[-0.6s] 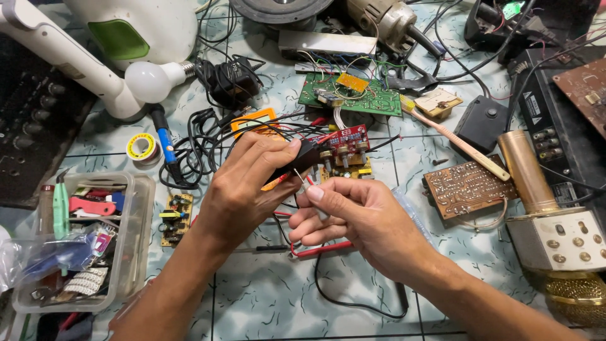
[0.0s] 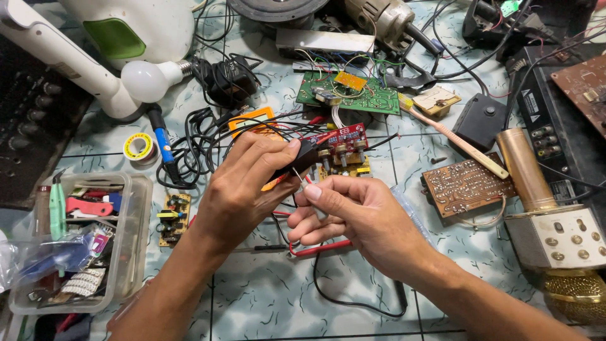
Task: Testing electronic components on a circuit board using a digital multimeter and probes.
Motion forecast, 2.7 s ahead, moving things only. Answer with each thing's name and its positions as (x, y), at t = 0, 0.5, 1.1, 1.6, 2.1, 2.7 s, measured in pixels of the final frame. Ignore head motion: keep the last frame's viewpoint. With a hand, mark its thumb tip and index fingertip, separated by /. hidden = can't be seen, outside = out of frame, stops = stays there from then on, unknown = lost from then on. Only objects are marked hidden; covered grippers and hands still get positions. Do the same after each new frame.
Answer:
small screwdriver with clear handle: (311, 194) (311, 196) (313, 193) (321, 184) (323, 182) (321, 188)
right hand: (307, 191)/(299, 207) (306, 192)/(300, 208) (306, 198)/(315, 204) (313, 188)/(319, 171) (316, 189)/(329, 174) (311, 193)/(324, 183)

